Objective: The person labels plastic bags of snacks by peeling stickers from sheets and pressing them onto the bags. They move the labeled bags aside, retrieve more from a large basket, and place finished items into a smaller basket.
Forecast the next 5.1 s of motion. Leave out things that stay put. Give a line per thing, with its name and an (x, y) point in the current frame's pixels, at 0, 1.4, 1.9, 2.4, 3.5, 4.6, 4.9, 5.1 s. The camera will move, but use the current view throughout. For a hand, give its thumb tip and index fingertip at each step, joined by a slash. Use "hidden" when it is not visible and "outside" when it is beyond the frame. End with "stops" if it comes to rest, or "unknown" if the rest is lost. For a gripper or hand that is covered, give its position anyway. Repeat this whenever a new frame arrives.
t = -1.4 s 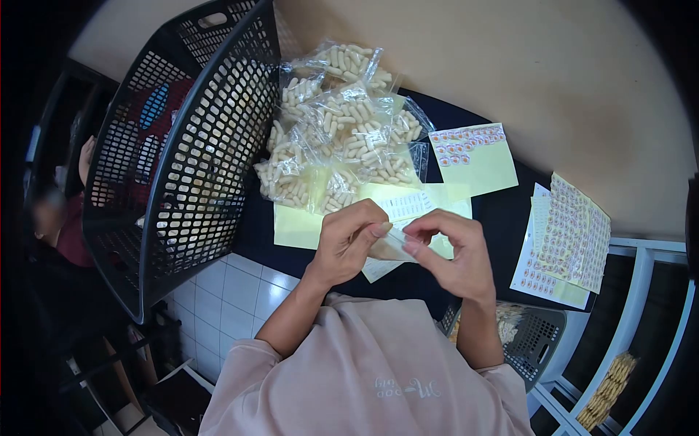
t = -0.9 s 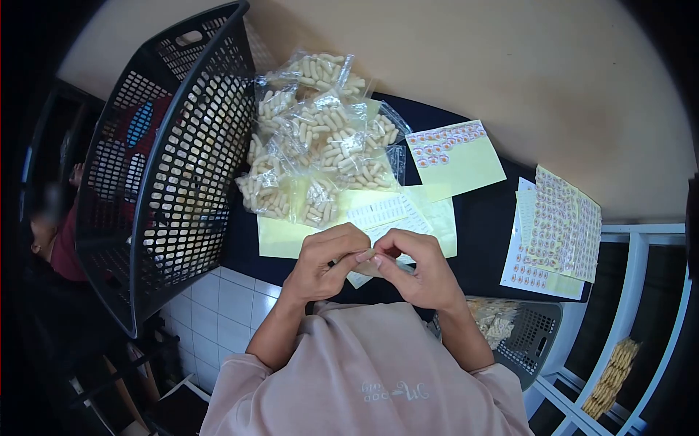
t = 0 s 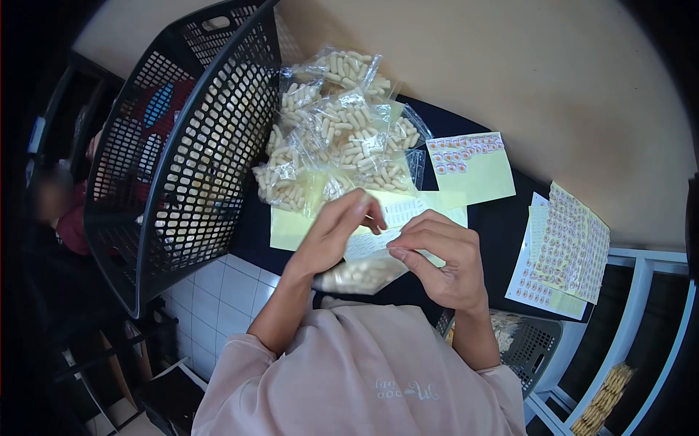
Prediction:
clear bag of white snack sticks: (360, 274) (376, 272) (387, 258) (371, 247) (383, 217) (390, 206) (393, 217) (393, 231)
round red and white logo sticker: hidden hidden hidden (460, 167) (386, 225) (388, 217) (395, 227) (395, 240)
left hand: (365, 202)/(378, 220) (361, 221)/(364, 231) (386, 234)/(386, 226) (363, 221)/(362, 216) (369, 197)/(369, 184) (373, 201)/(374, 187) (392, 213)/(386, 195) (392, 223)/(391, 207)
right hand: (398, 258)/(396, 250) (417, 251)/(415, 251) (434, 209)/(431, 222) (465, 171)/(463, 160) (396, 222)/(392, 215) (381, 225)/(396, 194) (389, 231)/(396, 208) (398, 249)/(400, 225)

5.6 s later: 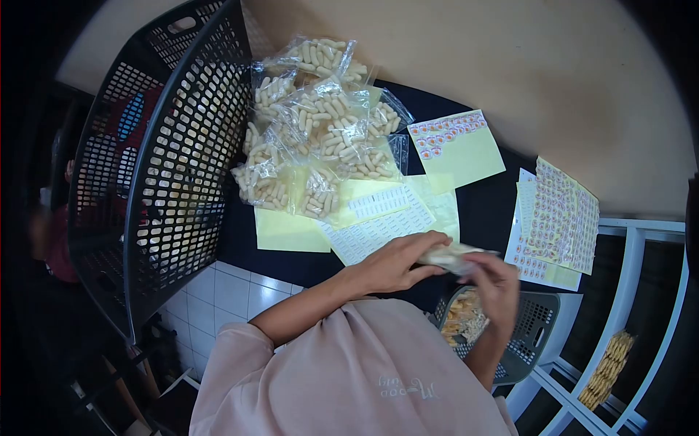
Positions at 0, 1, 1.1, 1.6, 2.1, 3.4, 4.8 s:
clear bag of white snack sticks: (453, 259) (493, 318) (493, 318) hidden hidden (502, 320) (329, 279)
clear bag of white snack sticks: (321, 108) (321, 108) (321, 108) (321, 108) (321, 108) (351, 72) (398, 156)
left hand: (435, 271)/(448, 242) (340, 221)/(339, 204) (335, 226)/(333, 210) (264, 238)/(253, 228) (297, 217)/(295, 204) (351, 93)/(321, 73) (307, 246)/(321, 245)
right hand: (471, 269)/(467, 254) (542, 311)/(550, 312) (561, 290)/(566, 290) (441, 192)/(442, 183) (406, 146)/(409, 139) (493, 316)/(495, 317) (378, 223)/(377, 210)

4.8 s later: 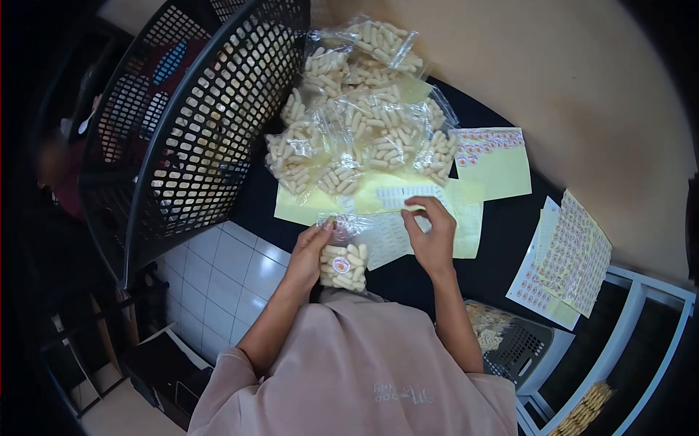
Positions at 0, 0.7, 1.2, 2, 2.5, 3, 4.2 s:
clear bag of white snack sticks: (344, 262) (322, 242) (334, 245) (352, 256) (353, 254) (333, 268) (368, 254)
yellow backing sheet with small white labels: (402, 194) (388, 193) (391, 196) (388, 198) (387, 199) (387, 202) (393, 194)
round red and white logo sticker: (341, 265) (313, 241) hidden hidden hidden (327, 261) (386, 261)
small white label: hidden hidden hidden hidden hidden (399, 191) (387, 206)
left hand: (327, 224)/(342, 226) (317, 200)/(335, 208) (349, 195)/(371, 204) (375, 224)/(379, 213) (373, 222)/(379, 211) (351, 225)/(355, 231) (380, 201)/(397, 211)
right hand: (406, 217)/(407, 203) (393, 210)/(379, 191) (391, 218)/(386, 208) (382, 210)/(383, 197) (384, 210)/(388, 203) (406, 196)/(407, 194) (393, 232)/(390, 218)

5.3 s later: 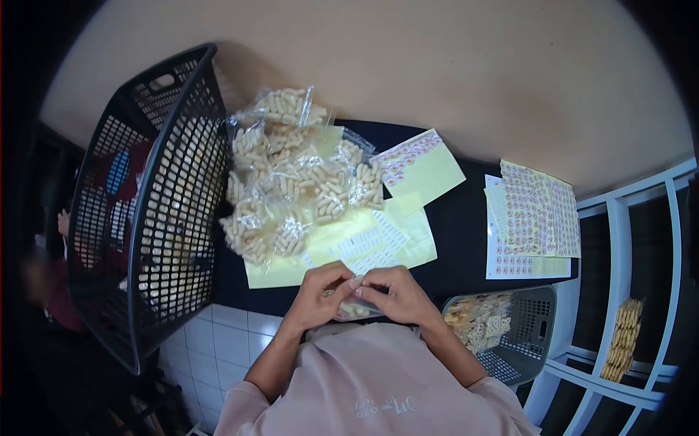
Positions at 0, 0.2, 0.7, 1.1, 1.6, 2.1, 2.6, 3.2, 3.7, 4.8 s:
clear bag of white snack sticks: (356, 305) (359, 304) (323, 232) (439, 263) (503, 323) (492, 318) stops
clear bag of white snack sticks: (366, 185) (366, 185) (366, 185) (366, 185) (366, 185) (366, 185) (366, 185) (366, 185) (370, 181) (353, 210)
round red and white logo sticker: hidden hidden hidden hidden hidden hidden hidden (406, 177) (411, 182) (345, 220)
left hand: (355, 283)/(353, 285) (359, 277)/(358, 280) (306, 203)/(315, 208) (426, 269)/(438, 256) (376, 232)/(381, 217) (343, 224)/(347, 208) (331, 247)/(333, 234) (332, 230)/(333, 220) (374, 190)/(342, 154) (342, 213)/(335, 193)
right hand: (362, 291)/(359, 292) (366, 286)/(363, 287) (452, 254)/(447, 257) (456, 269)/(455, 261) (518, 330)/(517, 326) (548, 289)/(548, 288) (416, 180)/(418, 169) (411, 180)/(413, 177) (410, 182)/(413, 180) (353, 214)/(371, 191)

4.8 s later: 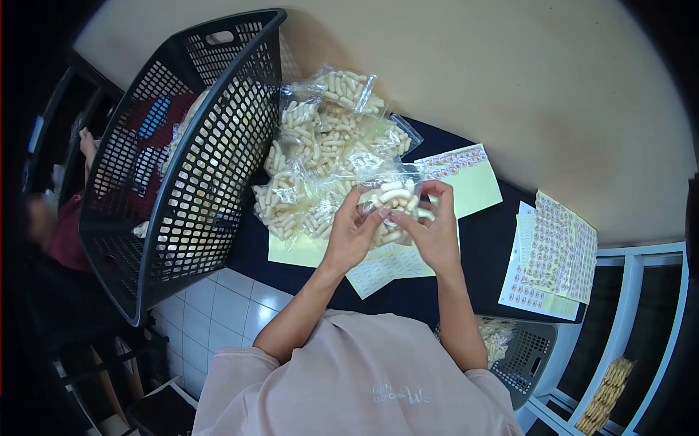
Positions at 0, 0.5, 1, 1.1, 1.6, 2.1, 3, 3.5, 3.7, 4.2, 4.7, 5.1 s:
clear bag of white snack sticks: (393, 207) (380, 242) (322, 267) (311, 280) (325, 286) (337, 273) (336, 281) (355, 268) (360, 272) (362, 275) (376, 264) (386, 277)
round red and white logo sticker: (388, 216) (375, 246) (315, 272) hidden hidden hidden hidden (356, 271) (364, 275) (367, 276) (368, 273) hidden
left hand: (387, 209)/(383, 187) (377, 240)/(375, 224) (307, 250)/(315, 243) (288, 241)/(310, 248) (308, 239)/(329, 244) (328, 232)/(348, 239) (339, 239)/(348, 242) (335, 223)/(356, 232) (348, 226)/(365, 239) (359, 230)/(372, 239) (370, 230)/(373, 236) (388, 242)/(383, 250)
right hand: (397, 212)/(419, 193) (373, 253)/(376, 238) (362, 256)/(364, 246) (368, 246)/(371, 233) (367, 248)/(366, 233) (366, 249)/(367, 235) (378, 230)/(377, 229) (376, 243)/(374, 234) (366, 254)/(364, 244) (376, 255)/(363, 239) (394, 248)/(401, 229) (394, 264)/(397, 269)

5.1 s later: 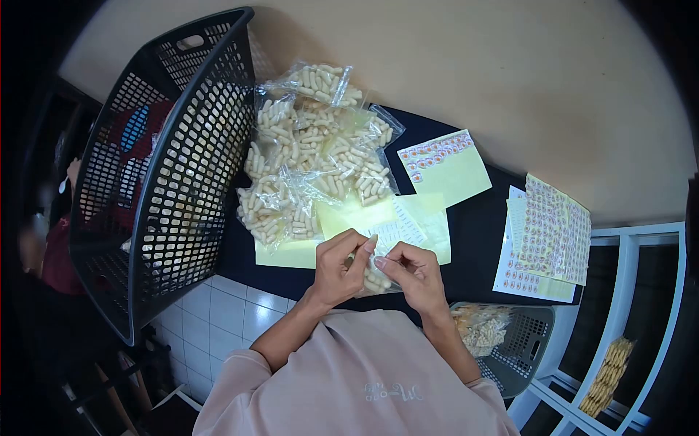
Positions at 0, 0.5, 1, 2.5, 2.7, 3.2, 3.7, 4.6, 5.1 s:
clear bag of white snack sticks: (375, 274) (380, 277) (367, 255) (457, 293) (487, 329) stops
clear bag of white snack sticks: (332, 183) (332, 183) (332, 183) (332, 183) (332, 183) (324, 180) (370, 258) (363, 288) (344, 282)
left hand: (371, 242)/(367, 250) (382, 251)/(376, 253) (358, 226)/(357, 230) (394, 245)/(404, 230) (339, 188)/(335, 171) (323, 197)/(335, 178) (354, 239)/(360, 233) (369, 271)/(368, 270) (328, 246)/(332, 250)
right hand: (379, 263)/(383, 268) (382, 259)/(381, 262) (388, 265)/(392, 268) (488, 306)/(487, 300) (507, 340)/(507, 340) (539, 319)/(542, 314) (409, 286)/(433, 250) (379, 277)/(381, 272) (388, 278)/(393, 280)

